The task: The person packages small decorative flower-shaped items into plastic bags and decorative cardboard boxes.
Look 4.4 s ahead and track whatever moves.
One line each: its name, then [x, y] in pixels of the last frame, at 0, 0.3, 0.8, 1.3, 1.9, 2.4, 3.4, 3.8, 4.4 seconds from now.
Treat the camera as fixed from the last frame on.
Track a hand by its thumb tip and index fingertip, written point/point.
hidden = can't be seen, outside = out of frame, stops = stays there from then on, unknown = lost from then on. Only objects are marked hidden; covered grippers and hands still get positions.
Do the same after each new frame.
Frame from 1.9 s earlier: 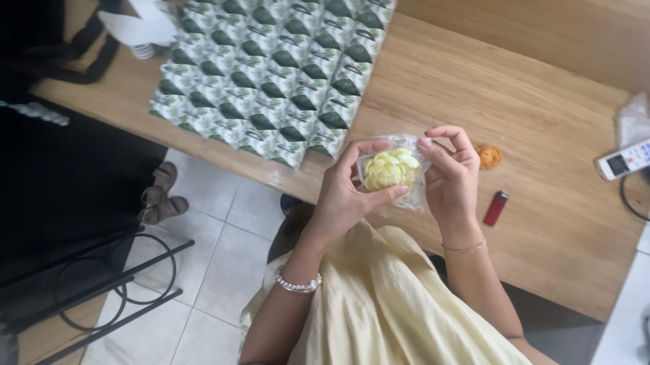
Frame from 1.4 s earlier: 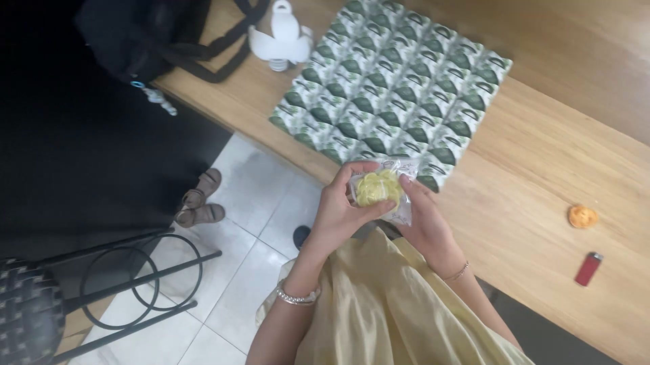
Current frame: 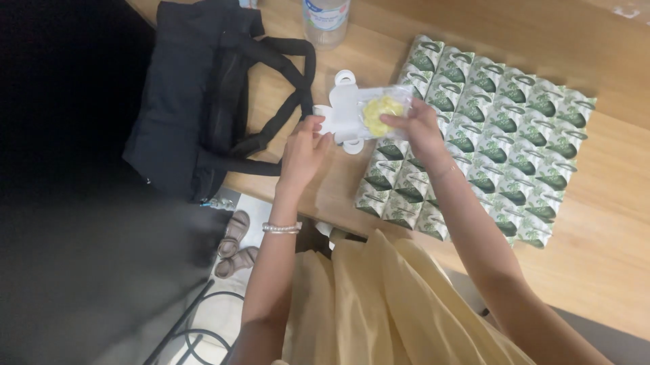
yellow flower in clear plastic bag: [382, 115] [354, 107] [353, 116] [348, 114] [354, 111] [357, 111] [360, 112] [370, 103] [458, 162]
green and white leaf-print folding box: [344, 114] [344, 114] [344, 114] [349, 111] [358, 114] [360, 114] [363, 114] [372, 113] [461, 165]
left hand: [332, 135]/[324, 119] [310, 133]/[308, 121] [313, 139]/[311, 131] [328, 102]/[326, 89] [353, 85]/[353, 71] [352, 79]/[354, 73] [356, 85]/[358, 81] [370, 85]/[374, 79] [481, 146]/[485, 137]
right hand: [384, 119]/[388, 100] [356, 107]/[361, 95] [356, 116]/[360, 107] [355, 120]/[369, 107] [363, 152]/[360, 139] [367, 140]/[360, 132] [372, 135]/[368, 130] [377, 115]/[376, 109] [464, 184]/[468, 178]

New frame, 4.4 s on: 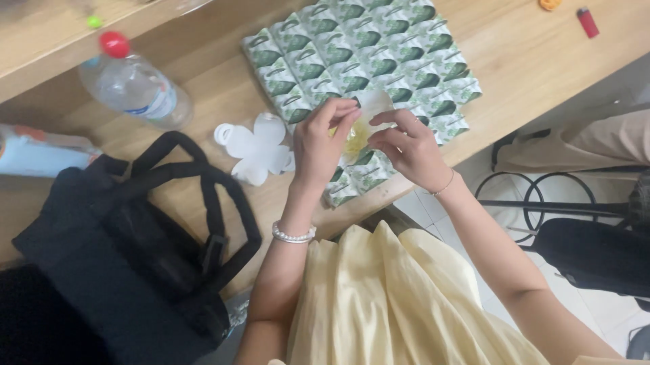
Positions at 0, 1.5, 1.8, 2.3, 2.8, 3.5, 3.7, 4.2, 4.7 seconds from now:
yellow flower in clear plastic bag: [353, 140] [538, 38] [513, 45] [508, 46] hidden hidden hidden hidden hidden
green and white leaf-print folding box: [359, 132] [516, 54] [495, 56] [488, 61] [498, 62] stops
left hand: [356, 113]/[351, 103] [521, 66]/[505, 16] [504, 51]/[490, 30] [501, 65]/[491, 37] [516, 72]/[513, 28] [518, 65]/[517, 38] stops
right hand: [376, 146]/[374, 143] [561, 35]/[563, 25] [534, 40]/[532, 36] [521, 37]/[522, 34] [528, 44]/[527, 39] [522, 38]/[514, 37] [527, 46]/[521, 38] [526, 64]/[520, 30] [528, 60]/[523, 17]

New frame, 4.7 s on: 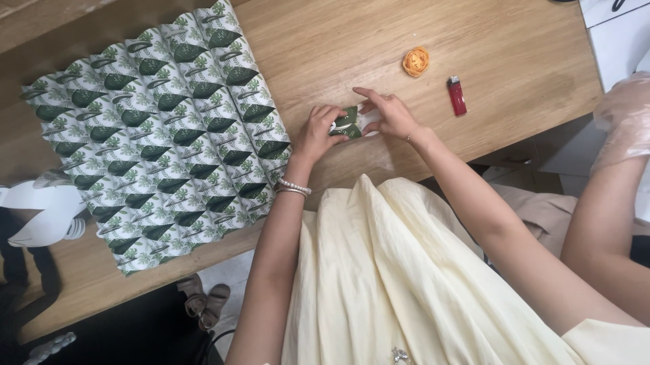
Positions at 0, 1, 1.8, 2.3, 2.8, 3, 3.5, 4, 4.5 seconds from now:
left hand: [347, 141]/[345, 114] [348, 139]/[347, 113] [349, 140]/[348, 114] [347, 140]/[348, 116] [347, 137]/[348, 115] [346, 136]/[347, 115] [343, 130]/[345, 113] stops
right hand: [363, 135]/[354, 88] [377, 122]/[372, 92] [369, 133]/[362, 108] [363, 127]/[363, 116] [364, 125]/[362, 111] [362, 128]/[368, 102] [354, 132]/[355, 109] [352, 134]/[353, 112] [351, 135]/[346, 113]

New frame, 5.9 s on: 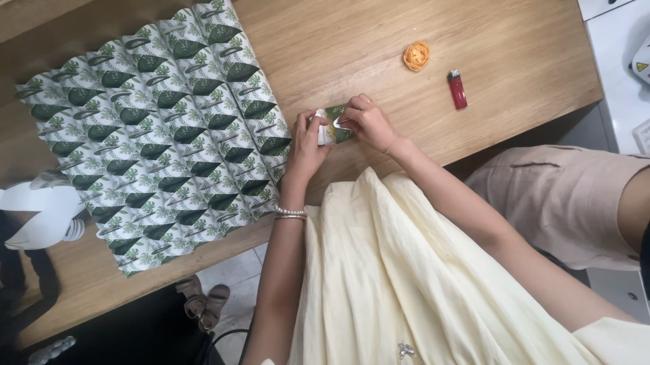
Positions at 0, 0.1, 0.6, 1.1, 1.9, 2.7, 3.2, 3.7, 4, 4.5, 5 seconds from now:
green and white leaf-print folding box: [334, 125] [334, 125] [338, 125] [338, 120] [338, 123] [336, 121] [336, 120] [339, 108] [337, 115] [339, 114] [343, 116]
left hand: [333, 147]/[327, 124] [331, 146]/[325, 123] [337, 126]/[332, 124] [336, 124]/[333, 126] [325, 143]/[319, 115] [329, 133]/[329, 124] [326, 127]/[329, 126] [335, 131]/[334, 123] [341, 140]/[311, 110] [347, 134]/[324, 109] [354, 139]/[328, 106]
right hand: [343, 126]/[342, 120] [344, 129]/[342, 121] [349, 126]/[346, 121] [347, 124]/[345, 121] [351, 125]/[349, 116] [347, 124]/[347, 119] [335, 141]/[334, 119] [342, 130]/[336, 115] [344, 130]/[336, 115] [341, 132]/[337, 119] [357, 117]/[355, 107]

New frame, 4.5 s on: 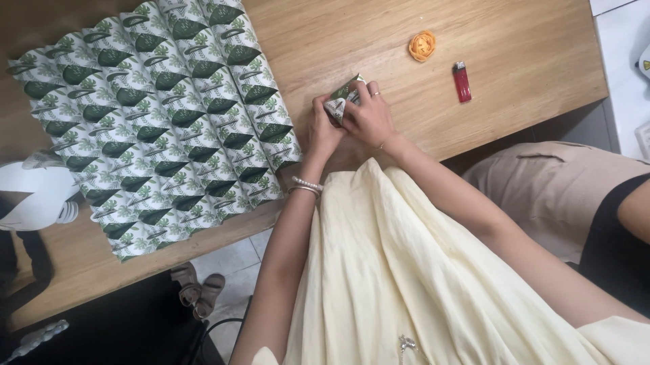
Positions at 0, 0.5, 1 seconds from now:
left hand: [350, 122]/[328, 96] [358, 128]/[333, 92] [357, 128]/[331, 83]
right hand: [345, 120]/[342, 106] [361, 105]/[360, 94] [369, 96]/[360, 88]

